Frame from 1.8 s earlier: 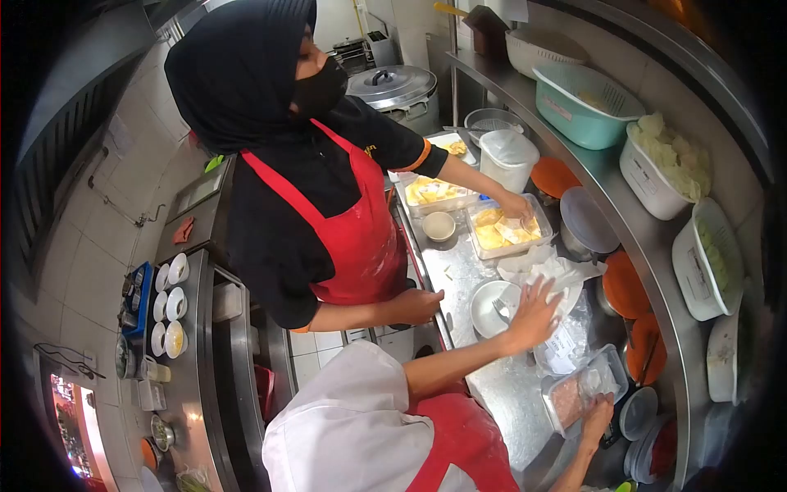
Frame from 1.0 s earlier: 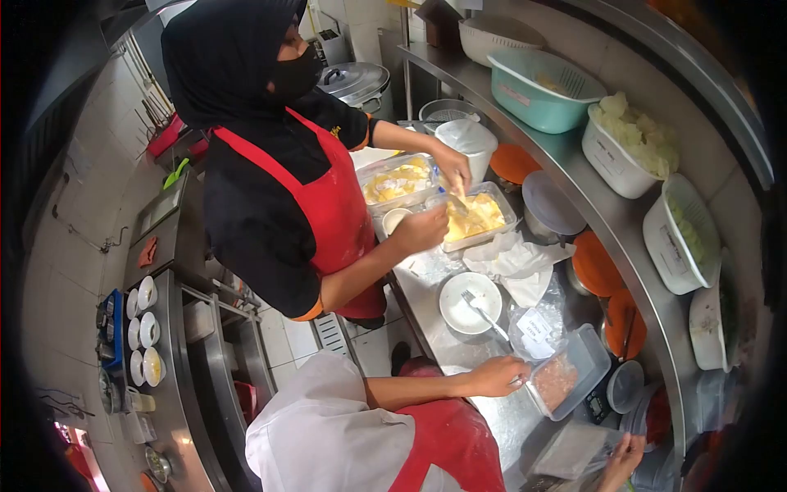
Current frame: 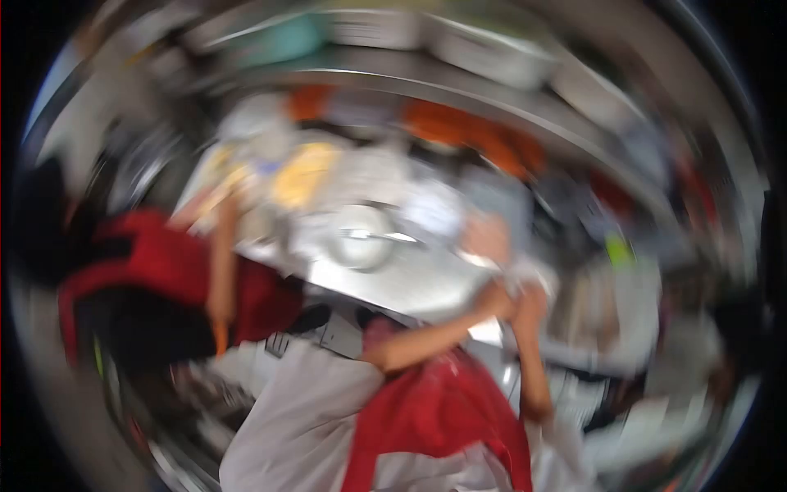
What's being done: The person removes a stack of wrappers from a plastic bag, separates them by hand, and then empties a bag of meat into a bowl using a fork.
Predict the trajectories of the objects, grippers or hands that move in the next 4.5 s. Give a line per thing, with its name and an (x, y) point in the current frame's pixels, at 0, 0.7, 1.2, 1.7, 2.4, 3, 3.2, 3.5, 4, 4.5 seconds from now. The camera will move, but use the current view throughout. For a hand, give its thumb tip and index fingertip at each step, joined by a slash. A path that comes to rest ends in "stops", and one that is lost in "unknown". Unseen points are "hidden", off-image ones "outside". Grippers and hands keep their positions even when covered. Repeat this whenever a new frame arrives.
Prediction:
paper-wrapped stack of wrappers: (529, 278) (531, 291) (532, 293) (521, 295) (506, 318) (482, 325) (471, 327) (472, 317) (533, 289) (548, 277)
clear plastic bag: (528, 282) (528, 296) (529, 297) (517, 302) (505, 323) (479, 328) (468, 330) (462, 319) (450, 317) (450, 308)
left hand: (519, 298)/(505, 288) (507, 305)/(509, 294) (507, 284)/(509, 277) (504, 303)/(499, 298) (493, 325)/(491, 322) (466, 318)/(468, 321) (460, 317)/(462, 319) (436, 300)/(439, 299) (422, 308)/(435, 311) (431, 315)/(437, 309)
right hand: (512, 297)/(520, 288) (533, 313)/(549, 293) (547, 320)/(549, 307) (521, 323)/(522, 325) (519, 328)/(523, 325) (500, 339)/(504, 319) (481, 336)/(486, 317) (480, 325)/(490, 307) (553, 285)/(556, 281) (559, 275)/(573, 270)

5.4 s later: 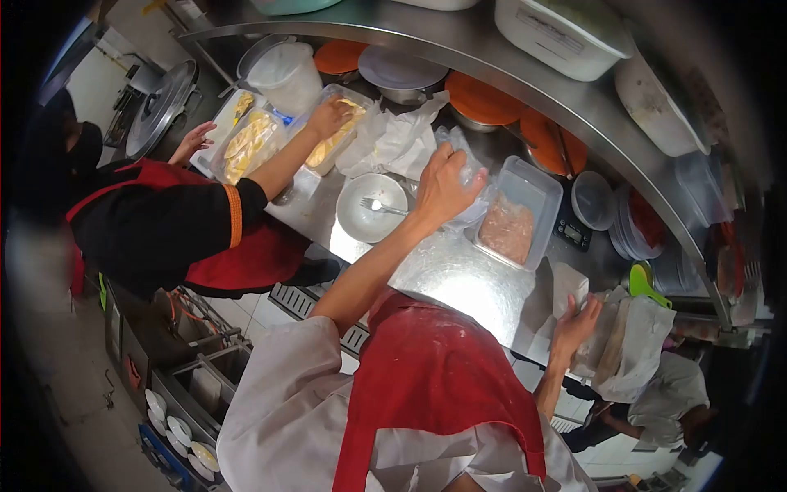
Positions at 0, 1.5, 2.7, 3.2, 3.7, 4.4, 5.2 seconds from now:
paper-wrapped stack of wrappers: (568, 293) (558, 291) (550, 292) (543, 296) (552, 289) (576, 290) (466, 192)
clear plastic bag: (465, 172) (457, 177) (457, 183) (417, 196) (371, 294) (388, 312) (381, 307)
left hand: (466, 175)/(463, 165) (461, 209)/(470, 177) (454, 203)/(465, 180) (421, 189)/(421, 183) (360, 285)/(371, 280) (393, 303)/(397, 307) (381, 289)/(385, 289)
right hand: (573, 297)/(588, 295) (558, 309)/(570, 297) (546, 316)/(549, 286) (533, 318)/(542, 287) (549, 313)/(551, 287) (585, 301)/(589, 282) (485, 180)/(473, 171)

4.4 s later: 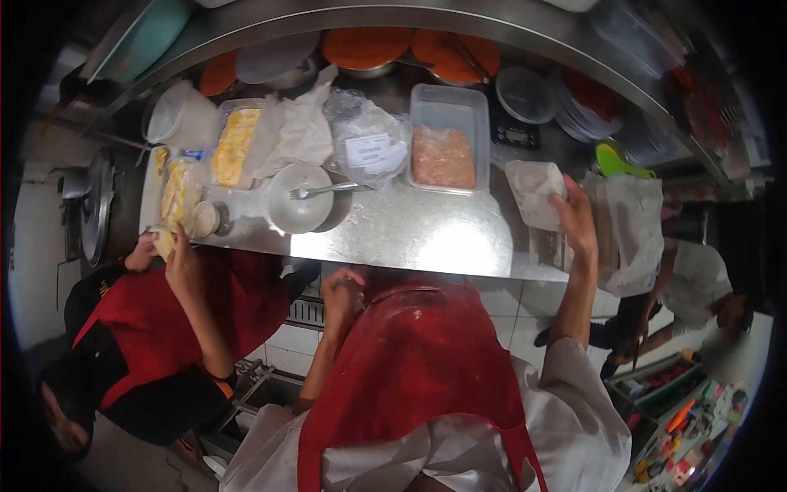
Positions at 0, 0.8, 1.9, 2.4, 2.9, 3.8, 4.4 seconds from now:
paper-wrapped stack of wrappers: (537, 193) (374, 141) stops
clear plastic bag: (352, 290) (342, 289) hidden hidden hidden (233, 373) (156, 275)
left hand: (353, 280)/(358, 283) (335, 271)/(338, 270) (466, 288)/(471, 299) (434, 315)/(431, 311) (427, 344)/(424, 325) (259, 418)/(264, 415) (228, 393)/(236, 393)
right hand: (551, 201)/(548, 179) (387, 121)/(373, 118) (502, 269)/(494, 270) (475, 333)/(463, 339) (421, 306)/(410, 329) (230, 368)/(231, 372) (155, 278)/(157, 271)

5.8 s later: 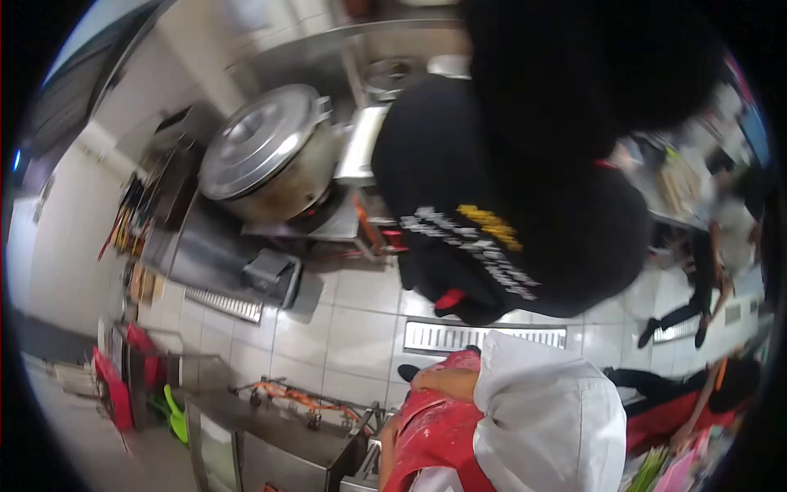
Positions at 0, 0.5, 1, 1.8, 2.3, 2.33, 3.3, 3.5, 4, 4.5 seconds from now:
paper-wrapped stack of wrappers: (596, 134) (596, 134) (596, 134) (596, 134) (592, 136) (592, 136) (635, 115) (620, 123) (647, 154) (653, 170)
left hand: (381, 407)/(385, 410) (530, 372)/(517, 373) (620, 294)/(613, 293) (596, 128)/(589, 118) (597, 133)/(584, 123) (596, 133)/(583, 123) (630, 102)/(619, 100) (619, 119)/(611, 120) (635, 145)/(635, 151) (635, 149)/(637, 166)
right hand: (423, 390)/(429, 385) (590, 378)/(588, 379) (607, 375)/(601, 378) (659, 198)/(652, 201) (640, 163)/(636, 153) (641, 163)/(636, 153) (650, 152)/(645, 151) (653, 160)/(647, 158) (661, 155)/(657, 145) (670, 172)/(666, 163)

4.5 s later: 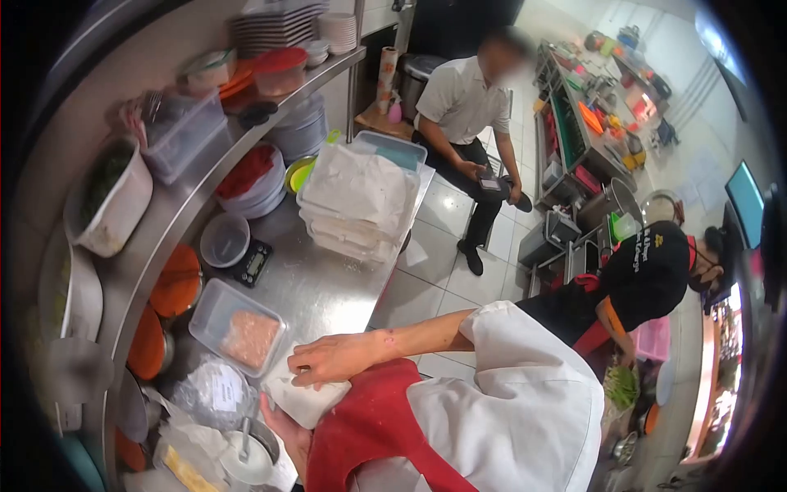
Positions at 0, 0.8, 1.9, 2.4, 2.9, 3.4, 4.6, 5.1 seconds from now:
paper-wrapped stack of wrappers: (304, 389) (308, 396) (328, 367) (342, 364) (349, 369) (376, 354) (427, 333) (426, 322)
left hand: (259, 395)/(284, 375) (255, 403)/(282, 379) (288, 389)/(304, 360) (319, 372)/(333, 353) (321, 370)/(342, 356) (345, 352)/(364, 341) (400, 320)/(413, 324) (399, 314)/(411, 320)
right hand: (322, 385)/(304, 381) (317, 394)/(309, 384) (319, 375)/(321, 358) (329, 368)/(339, 360) (337, 376)/(339, 363) (373, 353)/(375, 352) (423, 341)/(422, 332) (442, 327)/(445, 321)

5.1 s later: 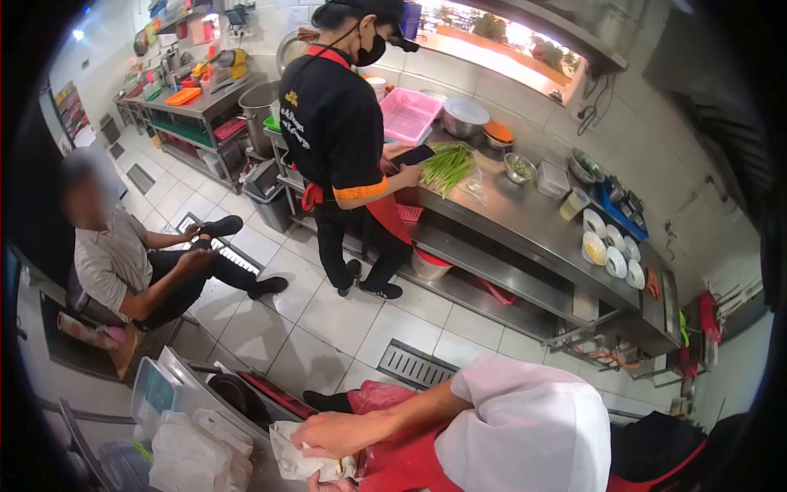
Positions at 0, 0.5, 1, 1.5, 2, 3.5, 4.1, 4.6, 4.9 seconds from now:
paper-wrapped stack of wrappers: (309, 451) (333, 429) (337, 438) (313, 465) (308, 473) (297, 488) outside outside outside
left hand: (301, 468)/(309, 446) (305, 449)/(316, 426) (304, 454)/(316, 431) (304, 490)/(303, 464) (315, 490)/(304, 469) outside/(291, 484) outside outside outside
right hand: (312, 458)/(306, 449) (327, 421)/(320, 398) (324, 422)/(317, 406) (299, 452)/(289, 438) (382, 303)/(367, 319) (272, 417)/(292, 433) outside outside outside

